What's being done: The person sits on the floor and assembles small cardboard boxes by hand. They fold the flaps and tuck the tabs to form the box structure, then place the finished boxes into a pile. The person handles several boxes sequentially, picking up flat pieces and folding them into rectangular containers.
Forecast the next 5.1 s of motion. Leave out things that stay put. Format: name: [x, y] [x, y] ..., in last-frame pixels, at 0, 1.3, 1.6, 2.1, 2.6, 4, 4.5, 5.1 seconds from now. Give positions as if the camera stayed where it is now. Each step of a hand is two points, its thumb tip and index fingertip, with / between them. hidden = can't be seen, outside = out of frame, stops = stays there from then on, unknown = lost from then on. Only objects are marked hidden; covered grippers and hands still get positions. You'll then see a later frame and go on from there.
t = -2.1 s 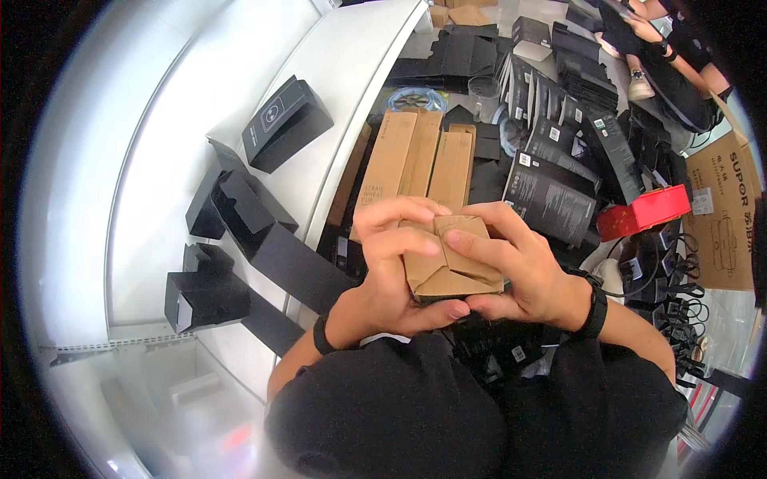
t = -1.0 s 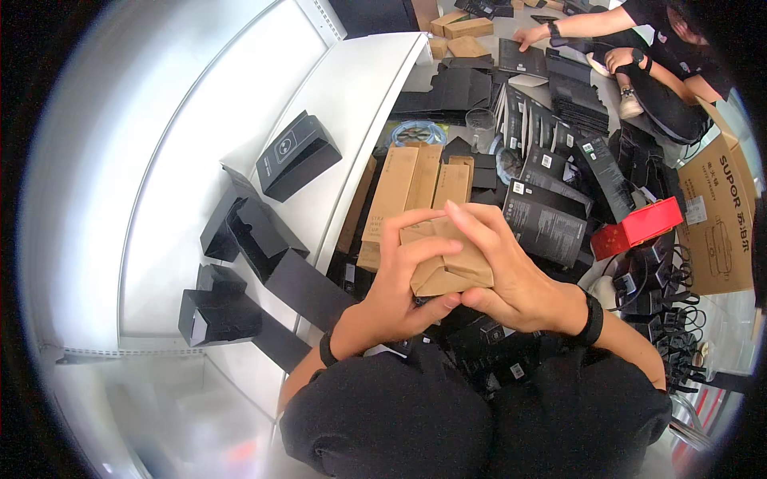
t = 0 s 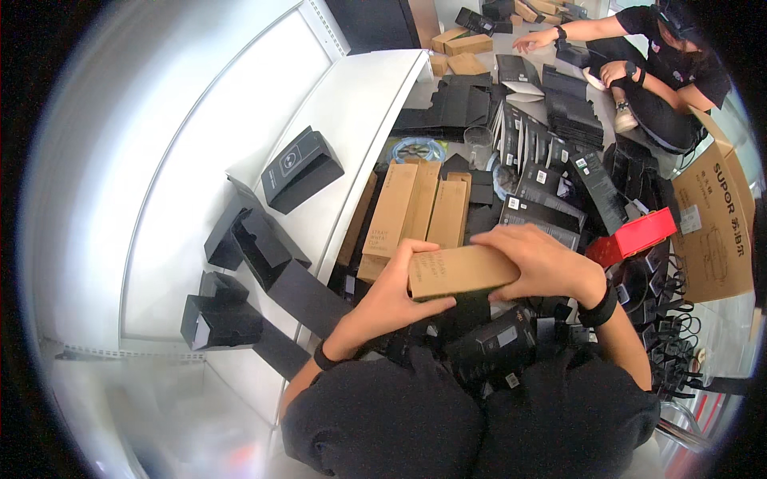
brown cardboard box with green side: [463, 272] [465, 212] [427, 204] [445, 206] [448, 191] [444, 219] [432, 212] [432, 213]
left hand: [449, 301]/[431, 244] [459, 260]/[426, 223] [428, 249]/[394, 198] [436, 256]/[411, 197] [436, 235]/[412, 216] [460, 226]/[455, 189] [445, 218]/[452, 180] [442, 212]/[455, 177]
right hand: [499, 293]/[481, 233] [456, 208]/[453, 220] [465, 170]/[468, 185] [509, 120]/[507, 125] [557, 83]/[550, 88] [544, 114]/[540, 116] [705, 151]/[701, 154] [648, 360]/[656, 362]

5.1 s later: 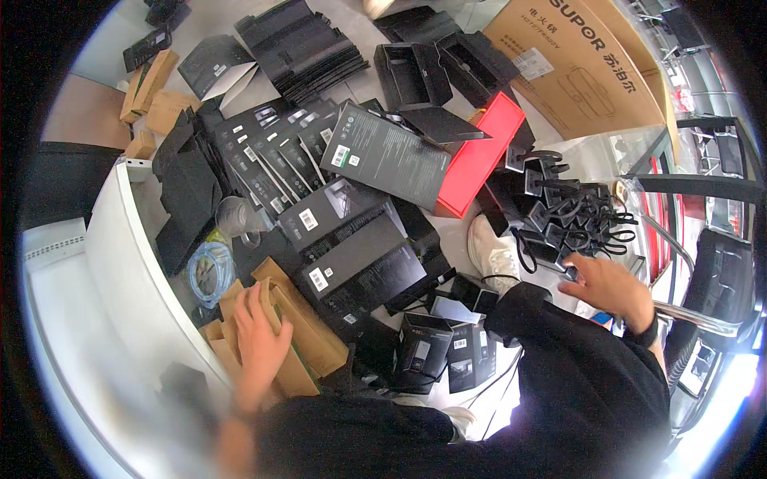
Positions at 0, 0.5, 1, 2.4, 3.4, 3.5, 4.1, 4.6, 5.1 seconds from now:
brown cardboard box with green side: [278, 338] [280, 338] [273, 325] [266, 313] [266, 333] [268, 331] [271, 308] [275, 299] [271, 330]
dark power bank with strap: [572, 272] [527, 220] [487, 206] stops
left hand: [281, 320]/[255, 285] [283, 316]/[256, 283] [279, 314]/[253, 280] [276, 304]/[252, 270] [292, 318]/[253, 291] [288, 325]/[252, 298] [191, 195]/[169, 188] [297, 329]/[241, 287] [290, 351]/[235, 331]
right hand: [563, 289]/[572, 271] [533, 248]/[530, 251] [615, 309]/[596, 323] [561, 455]/[560, 452] [554, 331]/[557, 317] [551, 326]/[555, 310] [546, 287]/[543, 288] [538, 298]/[534, 299] [522, 273]/[520, 274]

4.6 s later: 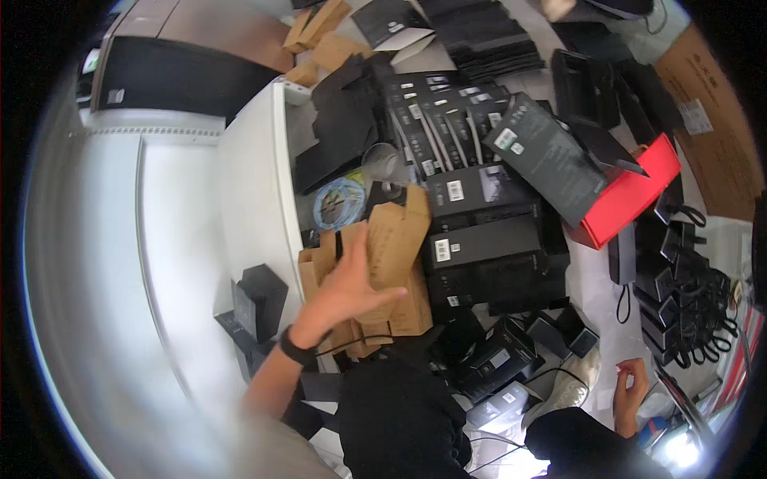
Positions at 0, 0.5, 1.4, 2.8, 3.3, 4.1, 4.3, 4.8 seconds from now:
brown cardboard box with green side: [392, 254] [374, 279] [357, 291] stops
black printed product box: [491, 363] [491, 363] [496, 360] [485, 361] [481, 365] [479, 349] [477, 352] [483, 344]
left hand: [399, 287]/[365, 227] [382, 304]/[340, 263] [365, 312]/[345, 285] [414, 412]/[417, 408] [435, 377]/[380, 357] [431, 366]/[377, 347] [428, 367]/[379, 350] [389, 422]/[394, 419]
right hand: [625, 372]/[622, 371] [625, 339]/[623, 338] [523, 377]/[528, 336] [526, 377]/[509, 332] [519, 388]/[501, 340] [505, 380]/[503, 327] [510, 378]/[506, 327] [513, 368]/[506, 321]

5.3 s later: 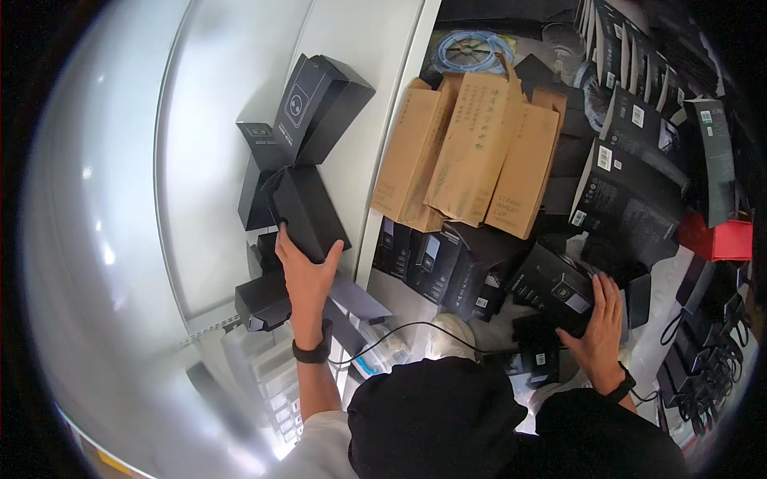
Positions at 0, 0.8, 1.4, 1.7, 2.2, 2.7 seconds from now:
black printed product box: [554, 287] [553, 307] hidden hidden hidden hidden
black box with long lid: [309, 216] [446, 291] [556, 311] [574, 320] [593, 318] [581, 288]
left hand: [337, 243]/[279, 224] [392, 341]/[413, 291] [490, 343]/[544, 313] [489, 328]/[507, 271] [411, 285]/[419, 262] [505, 410]/[581, 292]
right hand: [567, 331]/[598, 277] [576, 328]/[573, 265] [581, 323]/[604, 273] [606, 326]/[622, 284] [615, 326]/[639, 285] [575, 298]/[608, 260]

